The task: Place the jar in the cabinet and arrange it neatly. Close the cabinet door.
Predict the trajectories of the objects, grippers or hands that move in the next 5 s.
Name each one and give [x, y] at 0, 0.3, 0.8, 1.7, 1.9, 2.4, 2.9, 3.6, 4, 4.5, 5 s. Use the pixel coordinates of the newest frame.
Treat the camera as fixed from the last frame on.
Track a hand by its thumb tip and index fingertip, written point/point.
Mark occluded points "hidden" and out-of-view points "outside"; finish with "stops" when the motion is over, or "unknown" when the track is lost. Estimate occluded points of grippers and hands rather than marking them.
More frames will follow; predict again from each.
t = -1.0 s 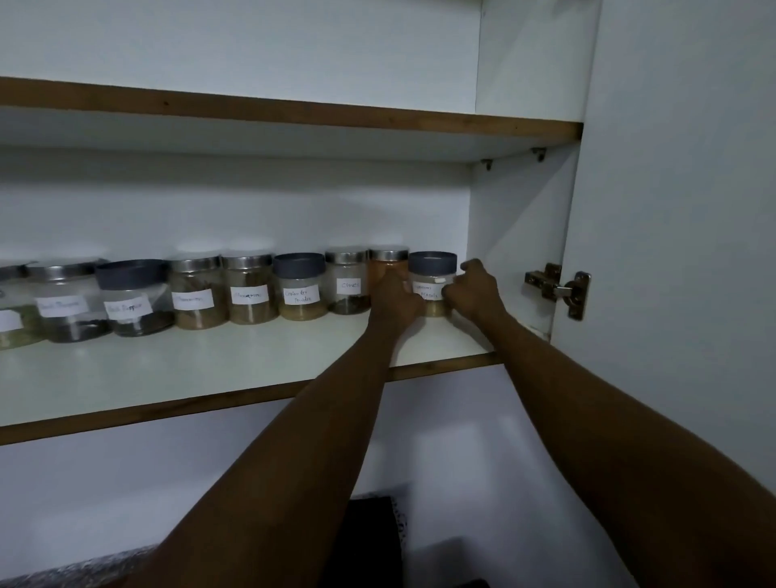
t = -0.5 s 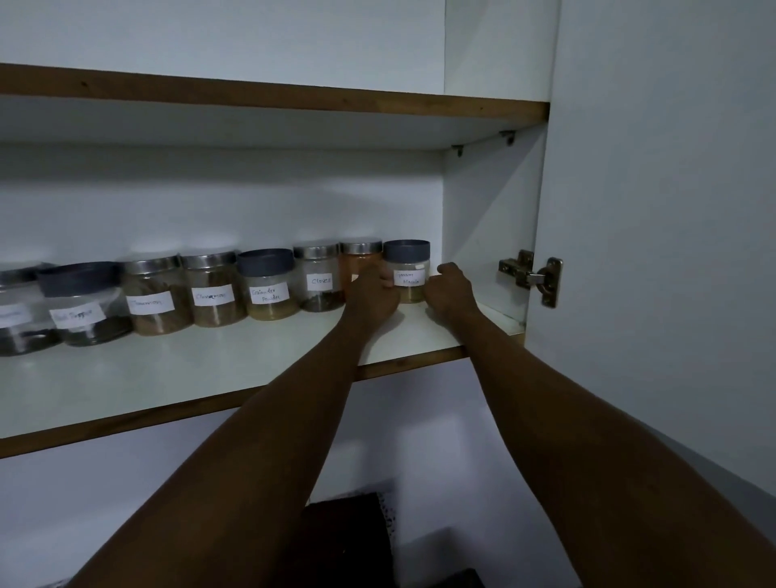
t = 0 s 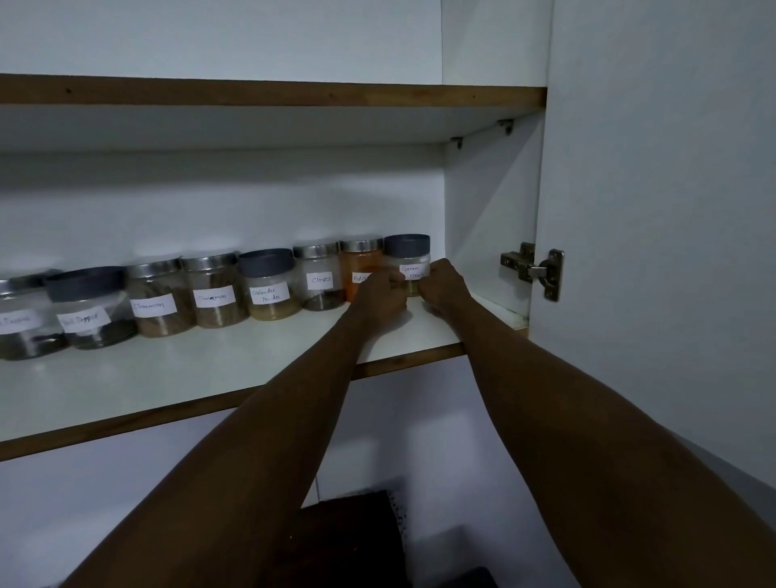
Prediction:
left hand: [399, 292]/[400, 281] [394, 305]/[398, 304] [394, 296]/[399, 294] [327, 364]/[330, 354] [263, 392]/[268, 352] unknown
right hand: [418, 281]/[427, 273] [415, 281]/[425, 274] [414, 285]/[431, 274] [344, 344]/[359, 345] [269, 367]/[287, 344] unknown

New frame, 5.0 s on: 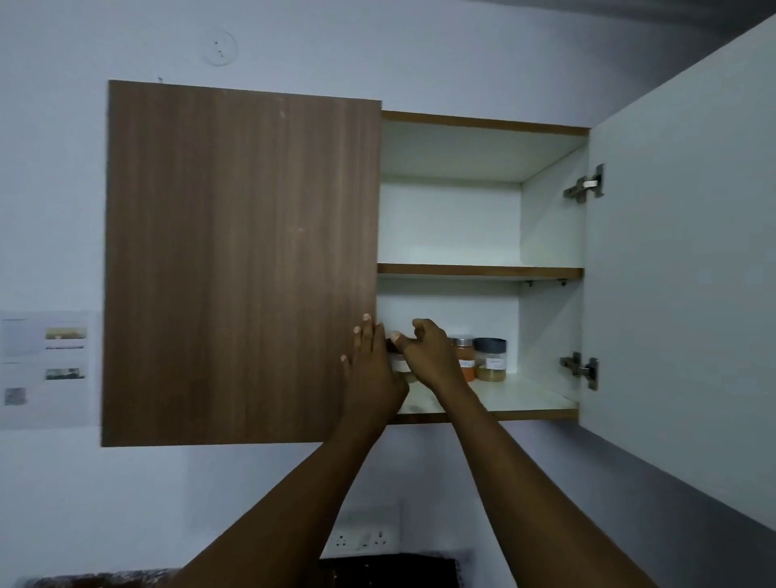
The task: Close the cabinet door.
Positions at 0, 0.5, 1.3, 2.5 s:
wood-grain cabinet door: [685, 273] [685, 273] [679, 258] [491, 277]
left hand: [401, 368]/[377, 320] outside/[774, 274] [738, 330]/[721, 273] [380, 333]/[364, 289]
right hand: [394, 331]/[410, 321] outside [774, 303]/outside [383, 336]/[386, 300]

